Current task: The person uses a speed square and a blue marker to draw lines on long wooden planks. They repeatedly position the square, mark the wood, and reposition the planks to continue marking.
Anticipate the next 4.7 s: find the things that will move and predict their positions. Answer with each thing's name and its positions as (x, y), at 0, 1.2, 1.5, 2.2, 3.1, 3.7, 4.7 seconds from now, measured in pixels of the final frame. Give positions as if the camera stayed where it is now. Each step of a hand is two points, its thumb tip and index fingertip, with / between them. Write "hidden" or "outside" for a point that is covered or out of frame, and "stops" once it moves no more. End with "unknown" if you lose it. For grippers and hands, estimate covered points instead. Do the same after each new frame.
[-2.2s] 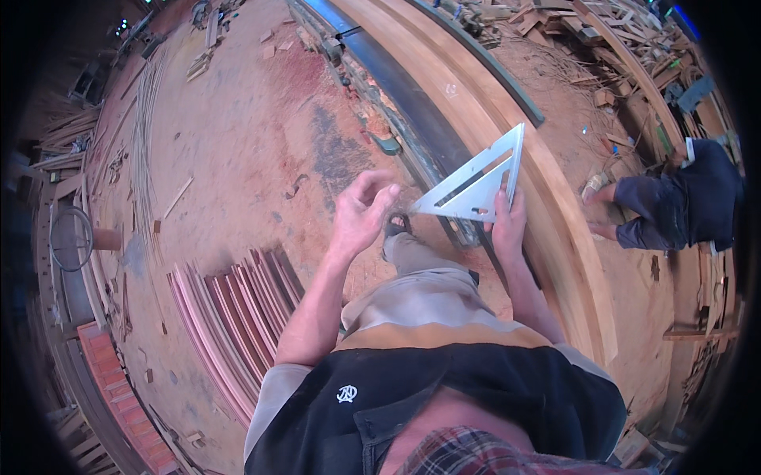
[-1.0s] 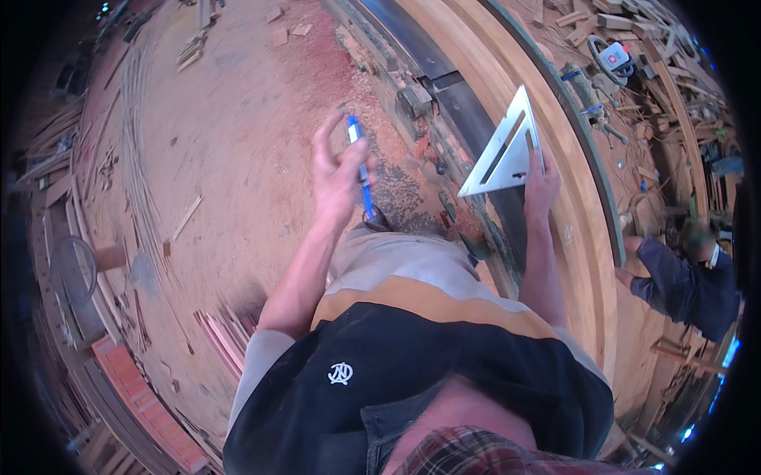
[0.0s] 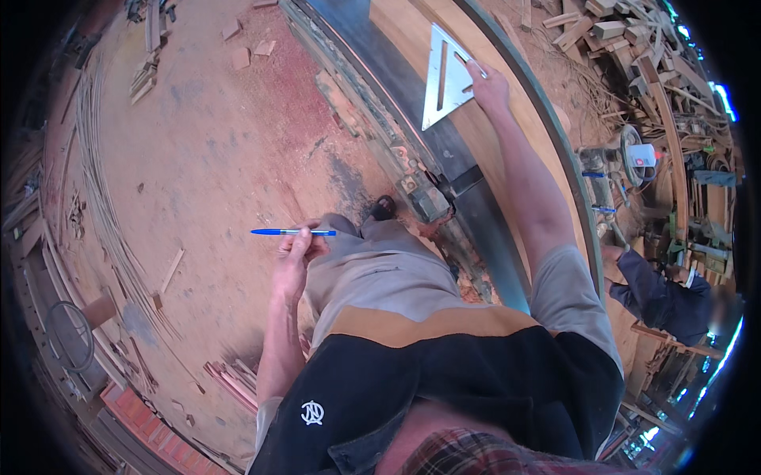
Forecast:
silver metal speed square: (447, 78) (410, 66) (410, 65) (403, 64) (403, 65) (401, 64) (464, 134)
blue marker pen: (294, 232) (292, 135) (285, 131) (349, 13) (352, 8) (366, 26) (325, 145)
left hand: (303, 228)/(316, 222) (302, 132)/(313, 136) (300, 128)/(305, 127) (365, 10)/(361, 10) (366, 1)/(368, 6) (381, 27)/(373, 35) (337, 137)/(339, 143)
right hand: (468, 63)/(471, 63) (430, 45)/(436, 50) (433, 46)/(435, 52) (427, 51)/(431, 55) (430, 54)/(432, 57) (428, 51)/(430, 55) (487, 121)/(486, 122)

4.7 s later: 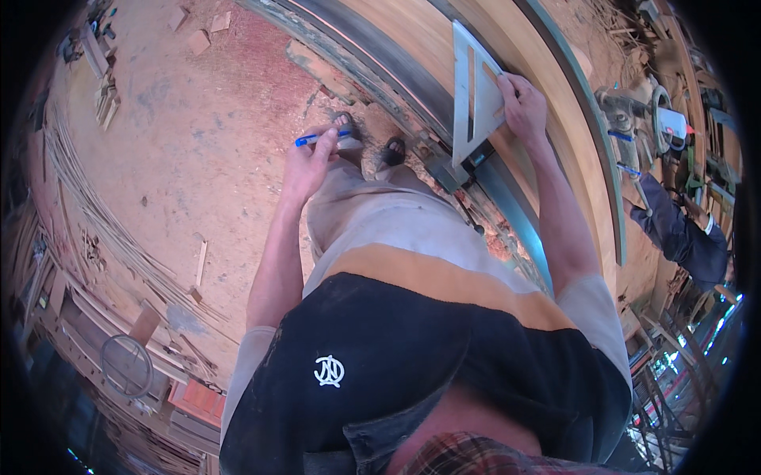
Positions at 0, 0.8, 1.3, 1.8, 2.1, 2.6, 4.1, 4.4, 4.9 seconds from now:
silver metal speed square: (476, 91) (474, 98) (467, 94) (466, 90) (486, 88) (420, 33) (386, 26) (386, 23) (388, 20)
blue marker pen: (322, 138) (338, 138) (436, 66) (435, 98) (467, 146) (362, 44) (370, 62) (427, 52) (370, 45)
left hand: (333, 129)/(337, 129) (351, 128)/(354, 125) (457, 73)/(450, 61) (458, 98)/(453, 82) (474, 153)/(466, 134) (397, 48)/(392, 51) (404, 56)/(398, 56) (443, 55)/(437, 45) (401, 44)/(398, 38)
right hand: (501, 77)/(499, 74) (500, 80)/(497, 73) (497, 76)/(495, 69) (495, 76)/(494, 69) (507, 76)/(509, 77) (481, 44)/(482, 30) (454, 31)/(451, 30) (451, 31)/(447, 30) (448, 29)/(445, 34)

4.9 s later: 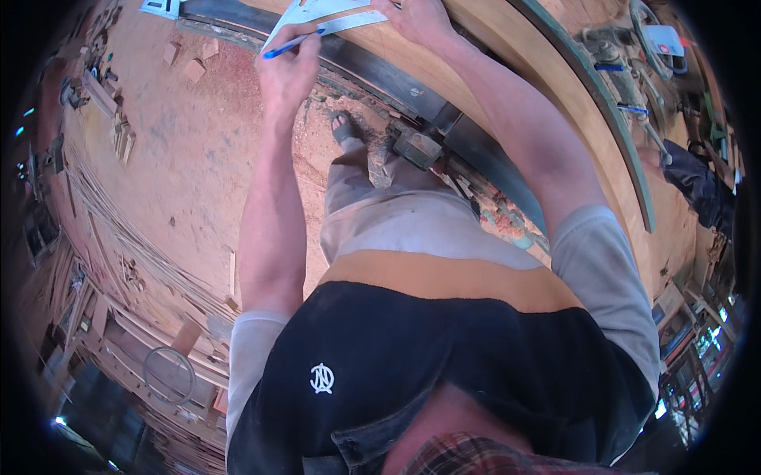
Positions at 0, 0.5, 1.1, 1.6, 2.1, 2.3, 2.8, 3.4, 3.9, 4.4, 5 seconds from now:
silver metal speed square: (321, 14) (501, 9) (582, 153) (558, 182) (550, 186) (548, 186) (554, 193) (562, 190) (557, 193) (577, 211) (587, 234)
blue marker pen: (294, 44) (321, 208) (372, 259) (452, 286) (478, 299) (496, 297) (579, 238) (557, 245) (548, 239) (487, 294) (509, 286)
left hand: (321, 33)/(321, 28) (330, 195)/(332, 191) (382, 253)/(381, 248) (464, 282)/(458, 275) (490, 295)/(482, 286) (512, 291)/(503, 282) (594, 240)/(587, 227) (575, 242)/(571, 230) (563, 239)/(558, 228) (500, 288)/(492, 278) (523, 282)/(515, 272)
right hand: (382, 3)/(384, 9) (522, 11)/(513, 8) (612, 186)/(605, 182) (602, 193)/(595, 187) (596, 188)/(589, 184) (594, 187)/(587, 182) (595, 194)/(588, 189) (595, 195)/(588, 189) (595, 195)/(588, 189) (611, 218)/(607, 203) (616, 242)/(614, 229)

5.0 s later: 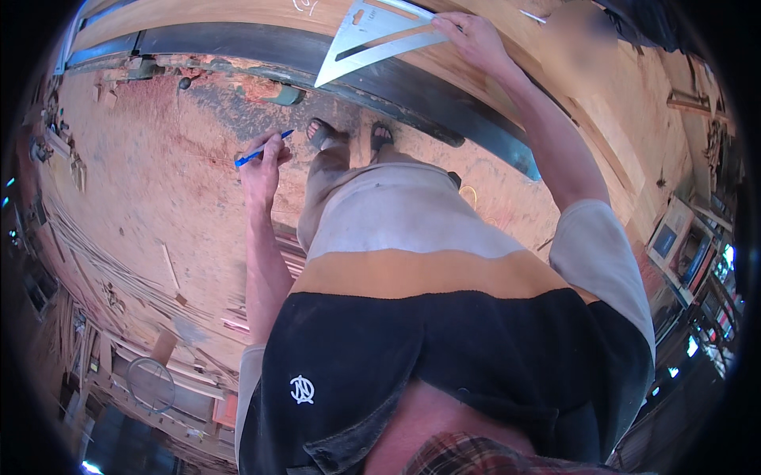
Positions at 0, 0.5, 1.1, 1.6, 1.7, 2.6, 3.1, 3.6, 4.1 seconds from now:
silver metal speed square: (372, 38) (370, 38) (366, 32) (366, 28) (368, 27) (488, 56) (491, 73) (473, 82) (473, 82)
blue marker pen: (264, 148) (270, 129) (415, 65) (404, 67) (380, 73) (438, 100) (340, 118) (314, 108) (309, 92)
left hand: (275, 135)/(278, 132) (285, 115)/(286, 109) (433, 58)/(430, 47) (423, 60)/(422, 52) (395, 65)/(392, 58) (454, 114)/(449, 109) (360, 128)/(359, 125) (334, 117)/(334, 114) (334, 97)/(339, 96)
right hand: (437, 22)/(436, 19) (436, 21)/(433, 20) (429, 21)/(431, 16) (427, 22)/(428, 17) (426, 22)/(428, 17) (511, 27)/(500, 21) (497, 45)/(498, 42) (486, 49)/(483, 51) (485, 48)/(476, 48)

